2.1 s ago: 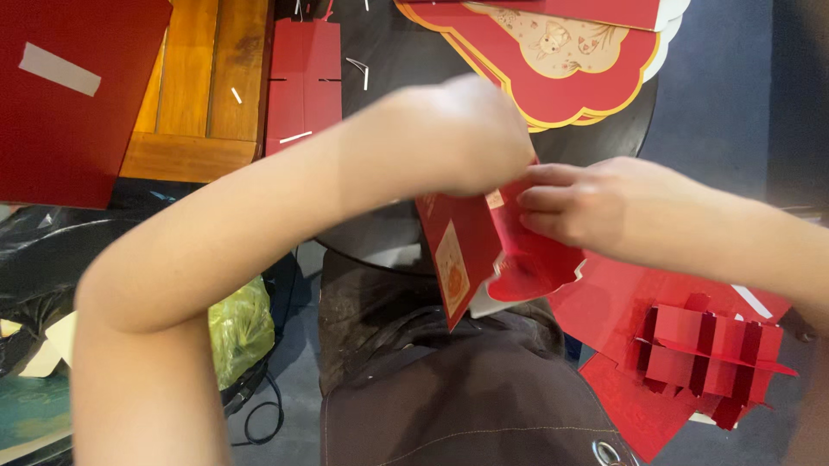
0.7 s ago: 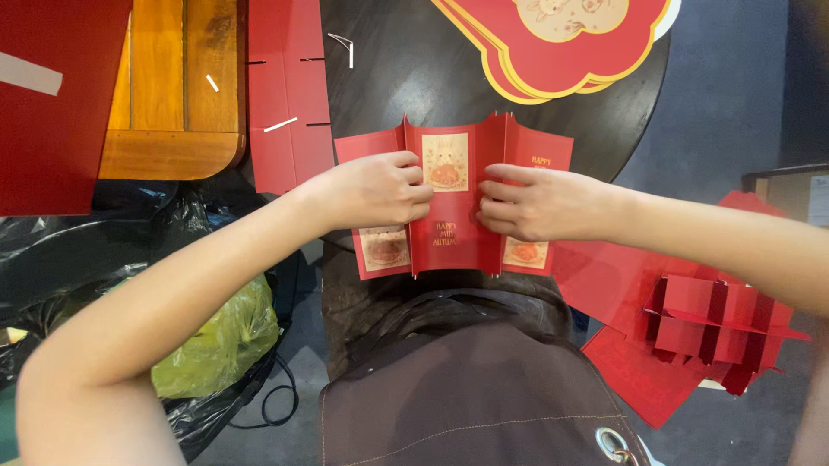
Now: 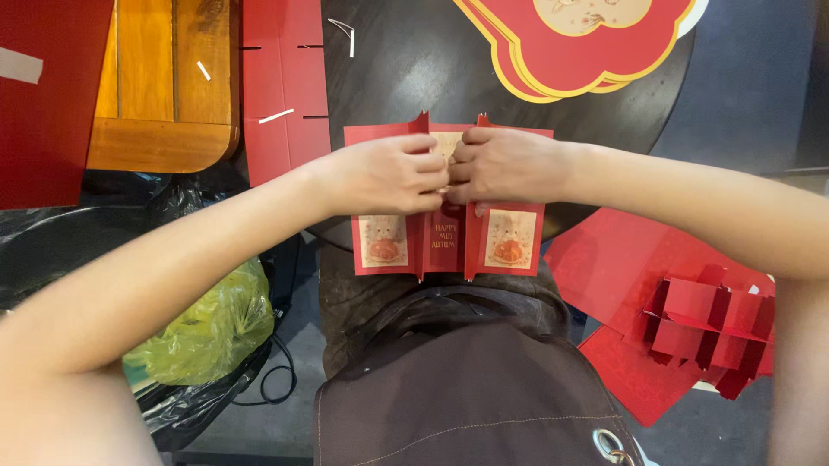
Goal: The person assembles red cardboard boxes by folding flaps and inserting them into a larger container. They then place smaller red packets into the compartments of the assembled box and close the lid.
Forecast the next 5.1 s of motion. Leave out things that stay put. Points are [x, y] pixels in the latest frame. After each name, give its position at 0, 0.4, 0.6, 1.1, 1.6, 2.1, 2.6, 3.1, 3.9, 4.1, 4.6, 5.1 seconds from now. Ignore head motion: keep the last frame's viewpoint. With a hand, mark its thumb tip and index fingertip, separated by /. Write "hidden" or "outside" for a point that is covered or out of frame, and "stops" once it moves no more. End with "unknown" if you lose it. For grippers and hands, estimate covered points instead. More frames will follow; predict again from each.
red printed cardboard divider insert: [448, 203] [451, 190] [453, 190] [443, 200] [441, 214] [442, 218] [436, 202] [439, 210] [437, 207] [432, 208] [441, 197] [435, 186]
left hand: [418, 192]/[428, 190] [427, 196]/[429, 163] [429, 191]/[432, 171] [421, 189]/[421, 181] [437, 189]/[424, 167] [451, 165]/[464, 110] [411, 265]/[407, 243] [405, 300]/[411, 261] [410, 252]/[404, 224] [415, 258]/[404, 233] [420, 136]/[411, 102] [423, 122]/[417, 116]
right hand: [483, 209]/[454, 194] [490, 221]/[479, 189] [502, 224]/[487, 207] [480, 243]/[467, 220] [473, 261]/[461, 141] [473, 266]/[461, 147] [475, 247]/[469, 222] [484, 290]/[478, 240] [470, 226]/[477, 202] [468, 245]/[465, 205] [453, 142]/[445, 93] [445, 129]/[449, 113]

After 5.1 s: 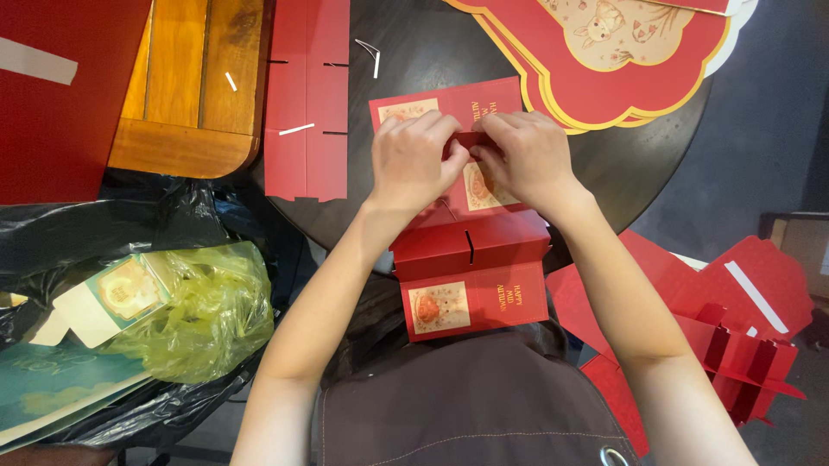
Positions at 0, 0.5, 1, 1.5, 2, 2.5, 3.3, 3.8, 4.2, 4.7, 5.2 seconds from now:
left hand: [456, 143]/[451, 136] [455, 144]/[448, 131] [440, 155]/[450, 142] [435, 159]/[450, 148] [440, 154]/[440, 136] [456, 142]/[453, 137] [458, 137]/[455, 138] [456, 133]/[455, 135] [457, 135]/[455, 134] [446, 146]/[443, 133] [451, 150]/[445, 144]
right hand: [477, 151]/[482, 136] [476, 153]/[483, 136] [470, 148]/[479, 136] [467, 151]/[476, 142] [469, 148]/[474, 138] [471, 149]/[477, 136] [465, 156]/[479, 141] [463, 157]/[476, 138] [463, 161]/[475, 140] [466, 157]/[465, 135] [463, 153]/[469, 144]

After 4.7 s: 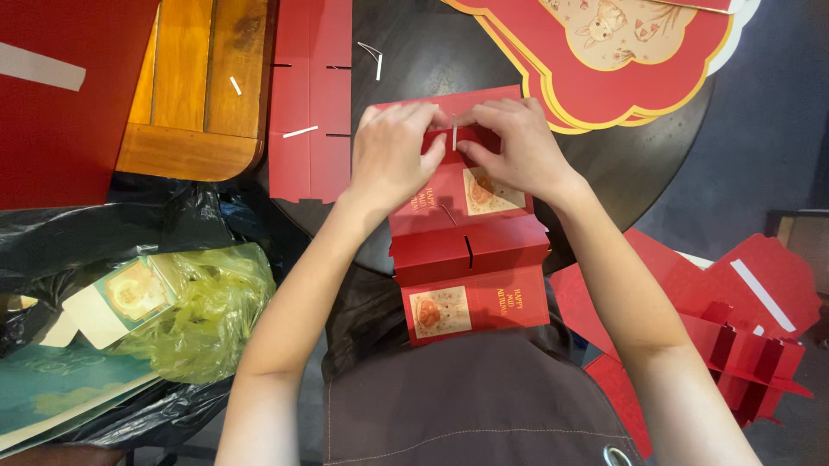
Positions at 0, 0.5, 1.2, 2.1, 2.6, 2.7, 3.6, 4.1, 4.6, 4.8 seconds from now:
left hand: [442, 138]/[440, 125] [448, 143]/[441, 136] [440, 157]/[435, 142] [451, 169]/[449, 157] [439, 169]/[438, 157] [441, 168]/[436, 157] [432, 174]/[436, 161] [439, 174]/[438, 159] [432, 175]/[442, 157] [439, 172]/[441, 154]
right hand: [463, 150]/[461, 127] [460, 145]/[465, 136] [460, 164]/[464, 155] [470, 164]/[475, 150] [469, 166]/[476, 152] [468, 165]/[477, 152] [471, 164]/[482, 153] [475, 167]/[482, 153] [471, 166]/[473, 155] [471, 175]/[472, 161]

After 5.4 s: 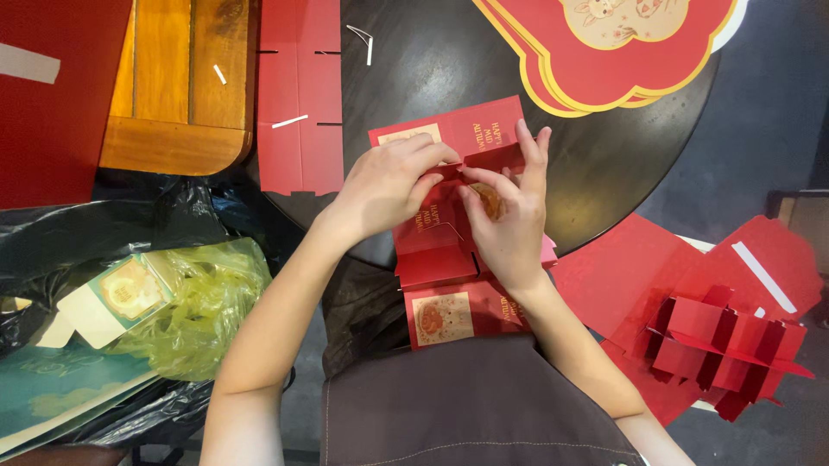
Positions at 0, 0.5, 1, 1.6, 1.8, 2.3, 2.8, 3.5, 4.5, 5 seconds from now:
left hand: [438, 175]/[449, 159] [434, 174]/[442, 156] [436, 174]/[446, 159] [427, 168]/[436, 151] [431, 169]/[439, 153] [428, 167]/[437, 152] [423, 165]/[429, 145] [422, 167]/[431, 149] [422, 164]/[427, 143] [426, 156]/[431, 134]
right hand: [462, 190]/[463, 174] [461, 192]/[458, 177] [464, 168]/[470, 169] [513, 145]/[524, 143] [470, 163]/[478, 152] [473, 152]/[474, 150] [545, 134]/[555, 127] [452, 159]/[455, 157] [550, 132]/[552, 135] [470, 158]/[471, 144]

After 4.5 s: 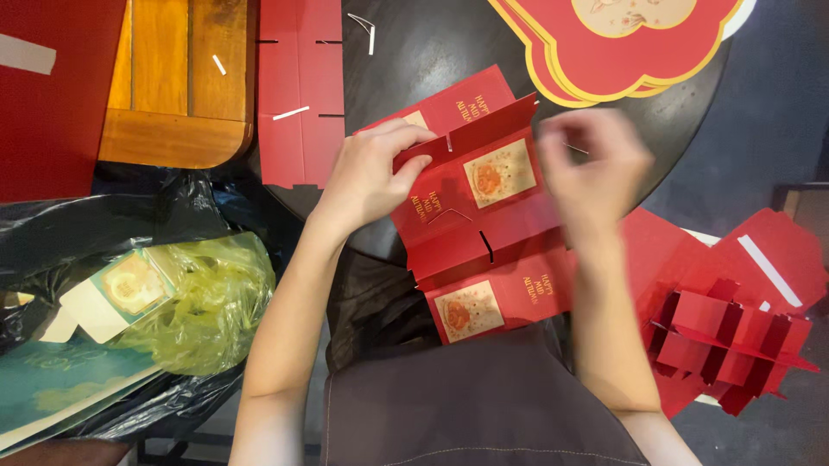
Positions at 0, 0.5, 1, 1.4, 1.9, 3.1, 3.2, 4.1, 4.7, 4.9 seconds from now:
red printed cardboard divider insert: [468, 205] [474, 205] [472, 203] [473, 201] [473, 203] [470, 198] [471, 201] [456, 194] [523, 174] [512, 176]
left hand: [426, 159]/[431, 138] [430, 151]/[435, 129] [431, 153]/[434, 133] [433, 153]/[437, 133] [428, 153]/[433, 133] [422, 154]/[426, 133] [423, 153]/[427, 132] [427, 185]/[422, 181] [455, 234]/[465, 183] [466, 225]/[469, 171]
right hand: [558, 125]/[561, 128] [476, 153]/[477, 139] [460, 147]/[463, 143] [458, 149]/[463, 142] [492, 136]/[494, 128] [552, 105]/[557, 97] [633, 100]/[637, 84] [512, 120]/[514, 99] [601, 62]/[599, 31] [613, 70]/[606, 37]

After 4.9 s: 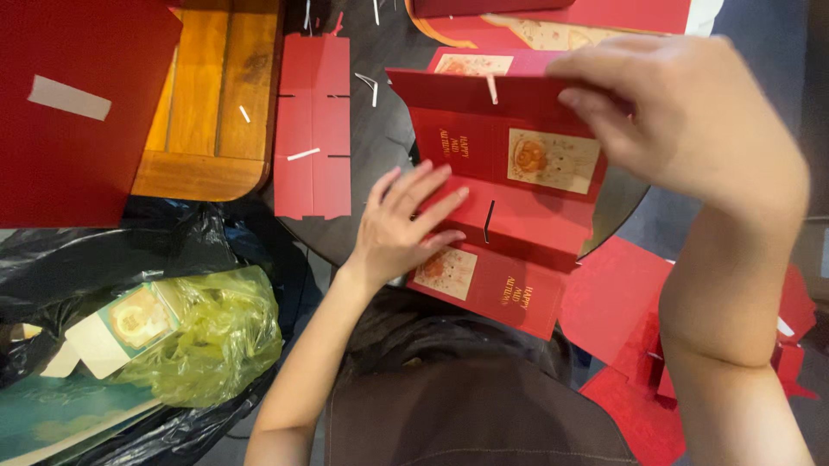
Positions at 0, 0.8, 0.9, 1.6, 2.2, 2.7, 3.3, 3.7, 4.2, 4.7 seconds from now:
red printed cardboard divider insert: [499, 184] [457, 183] [457, 185] [453, 169] [459, 170] [456, 169] [464, 171] [469, 162] [471, 163] [461, 133]
red box tray with white interior: [492, 6] hidden hidden hidden hidden hidden hidden hidden hidden outside
left hand: [462, 236]/[462, 184] [421, 223]/[404, 200] [417, 223]/[403, 205] [423, 204]/[416, 176] [429, 202]/[436, 154] [429, 195]/[432, 150] [439, 187]/[441, 149] [417, 201]/[420, 190] [421, 237]/[425, 198] [384, 163]/[392, 150]
right hand: [570, 87]/[562, 62] [507, 145]/[510, 137] [503, 152]/[505, 141] [479, 213]/[487, 149] [477, 209]/[488, 171] [481, 195]/[491, 173] [483, 190]/[482, 153] [494, 217]/[483, 198] [465, 265]/[456, 214] outside

